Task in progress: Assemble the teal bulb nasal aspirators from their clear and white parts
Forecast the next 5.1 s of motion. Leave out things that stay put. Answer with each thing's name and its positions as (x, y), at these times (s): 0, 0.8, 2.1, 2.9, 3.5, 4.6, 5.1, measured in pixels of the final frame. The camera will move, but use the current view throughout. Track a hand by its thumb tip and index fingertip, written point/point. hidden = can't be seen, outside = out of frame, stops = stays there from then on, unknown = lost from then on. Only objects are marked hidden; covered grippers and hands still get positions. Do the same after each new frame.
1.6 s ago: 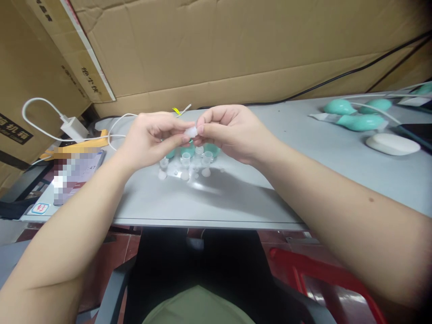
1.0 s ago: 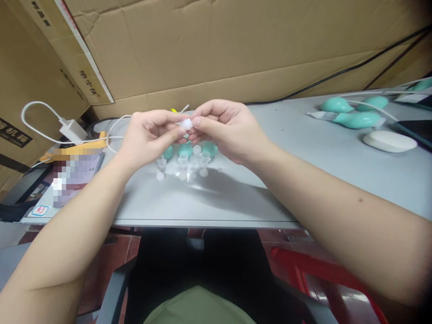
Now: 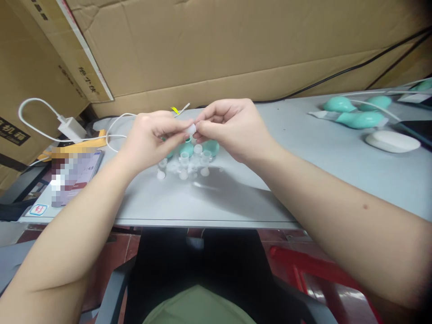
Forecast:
white cone nozzle tip: (192, 130) (149, 147) (152, 154) (152, 154) (152, 154) hidden hidden
white cone nozzle tip: (161, 175) (161, 175) (161, 175) (161, 176) (183, 136) (185, 130) (186, 128)
left hand: (188, 131)/(192, 129) (144, 146)/(146, 149) unknown
right hand: (188, 126)/(195, 126) (200, 164)/(202, 176) (196, 148)/(199, 153) (199, 170)/(199, 182) (188, 144)/(196, 139) (184, 132)/(193, 129) (185, 131)/(194, 127)

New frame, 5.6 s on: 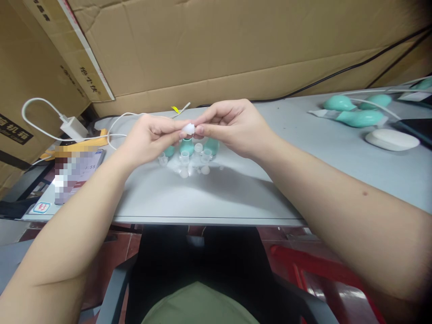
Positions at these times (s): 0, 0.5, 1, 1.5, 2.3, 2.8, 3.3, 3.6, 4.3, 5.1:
white cone nozzle tip: (189, 130) (190, 134) (191, 134) (179, 154) (164, 177) stops
clear plastic connector tube: (184, 158) (184, 158) (184, 158) (184, 158) (187, 144) (181, 132) (180, 130) (181, 130) (181, 126) (186, 124)
right hand: (184, 132)/(194, 127) (186, 140)/(197, 132) (187, 139)/(200, 132) (187, 151)/(187, 154) (188, 143)/(191, 149) (192, 143)/(197, 145) (194, 159)/(210, 172) (195, 157)/(206, 170) (186, 120)/(196, 121) (185, 128)/(191, 124)

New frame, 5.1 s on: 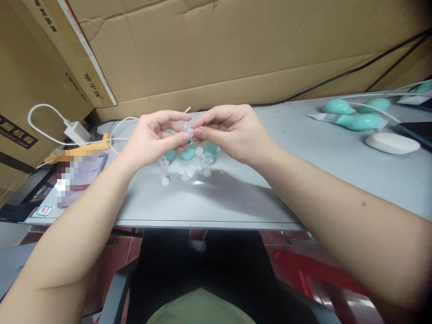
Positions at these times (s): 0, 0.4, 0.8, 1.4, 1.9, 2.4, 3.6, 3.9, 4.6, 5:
clear plastic connector tube: (187, 130) (187, 128) (188, 130) (193, 136) (192, 140) (188, 140) stops
left hand: (195, 138)/(192, 120) (194, 138)/(193, 118) (193, 140)/(195, 120) (198, 138)/(199, 113) (203, 147)/(203, 139) (199, 148)/(200, 138) (193, 148)/(199, 141) (193, 147)/(201, 141) (192, 148)/(198, 143) (191, 148)/(197, 145)
right hand: (186, 132)/(192, 129) (187, 132)/(192, 129) (185, 135)/(196, 134) (193, 144)/(187, 123) (192, 147)/(190, 138) (188, 146)/(190, 142) (191, 145)/(199, 147) (192, 144)/(200, 146) (193, 144)/(202, 147) (189, 146)/(200, 148)

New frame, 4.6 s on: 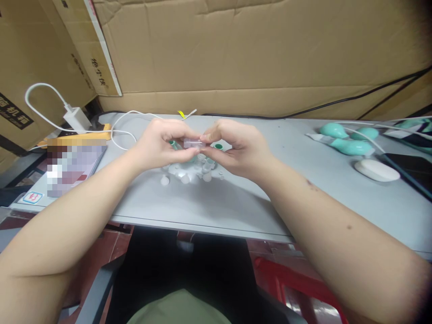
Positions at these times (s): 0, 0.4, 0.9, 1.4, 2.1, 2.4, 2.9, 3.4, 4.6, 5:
clear plastic connector tube: (194, 144) (193, 144) (200, 133) (203, 129) (204, 127) (207, 127) (205, 133) (201, 138) (202, 138) (201, 143)
teal rubber bulb: hidden hidden (171, 131) (172, 135) (162, 110) (174, 135) (177, 140) (179, 140) (187, 138) (190, 142)
left hand: (197, 150)/(202, 146) (195, 150)/(202, 148) (189, 136)/(194, 122) (174, 136)/(174, 129) (162, 89)/(170, 99) (189, 141)/(192, 136) (192, 145)/(192, 141) (191, 145)/(187, 144) (193, 141)/(192, 134) (190, 144)/(188, 140)
right hand: (198, 146)/(206, 150) (194, 148)/(204, 151) (202, 139)/(210, 137) (204, 136)/(215, 134) (201, 133)/(211, 128) (207, 136)/(214, 125) (201, 143)/(211, 132) (198, 149)/(207, 139) (195, 149)/(212, 141) (193, 153)/(212, 150)

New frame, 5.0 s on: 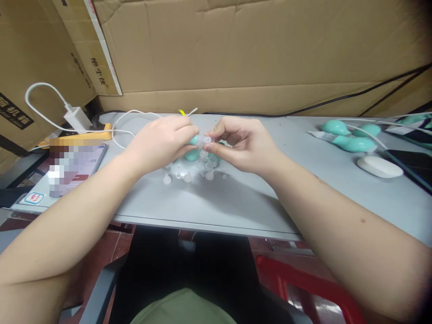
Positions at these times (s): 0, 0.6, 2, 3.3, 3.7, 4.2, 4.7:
white cone nozzle tip: (167, 179) (167, 179) (195, 155) (211, 123) (210, 127) (209, 131) (208, 132)
clear plastic connector tube: (203, 141) (203, 136) (194, 120) (196, 125) (198, 128) (198, 130) (198, 132)
teal rubber bulb: (192, 140) (189, 136) (173, 128) (175, 131) (176, 134) (177, 136) (178, 138)
left hand: (192, 142)/(190, 138) (197, 139)/(193, 133) (192, 130)/(186, 124) (192, 135)/(192, 130) (194, 138)/(195, 132) (195, 138)/(194, 135) (194, 140)/(195, 137)
right hand: (196, 152)/(215, 148) (194, 143)/(210, 140) (197, 154)/(199, 148) (209, 126)/(212, 123) (208, 132)/(201, 124) (208, 133)/(199, 131) (205, 137)/(197, 132)

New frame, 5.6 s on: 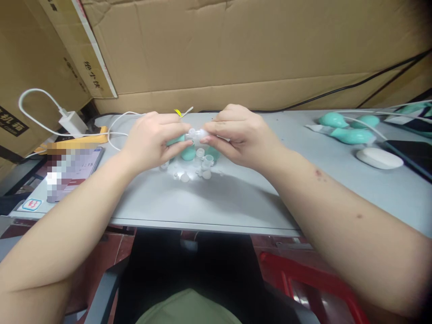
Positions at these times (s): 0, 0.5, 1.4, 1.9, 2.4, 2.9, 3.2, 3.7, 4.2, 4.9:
white cone nozzle tip: (201, 135) (200, 137) (164, 110) stops
white cone nozzle tip: (184, 177) (184, 177) (184, 177) (184, 177) (185, 178) (177, 157) (173, 144) (177, 146) (183, 135) (190, 136)
clear plastic connector tube: (192, 135) (192, 137) (165, 119) (167, 116) (167, 116) (167, 116) (167, 116) (167, 116) hidden hidden
teal rubber bulb: (175, 140) (180, 140) (167, 131) (169, 128) (169, 128) (169, 128) (169, 128) hidden hidden hidden
left hand: (192, 141)/(186, 135) (192, 141)/(186, 136) (169, 126)/(165, 119) (168, 102)/(165, 96) (183, 175)/(182, 172) (175, 159)/(169, 161) (167, 150)/(159, 151) (169, 153)/(183, 147) (180, 143)/(186, 133) (185, 145)/(190, 139)
right hand: (200, 139)/(199, 142) (197, 139)/(201, 149) (198, 147)/(196, 153) (196, 155)/(197, 162) (196, 167)/(198, 171) (197, 173)/(203, 178) (202, 172)/(210, 179) (202, 168)/(211, 180) (205, 146)/(199, 152) (195, 141)/(204, 134)

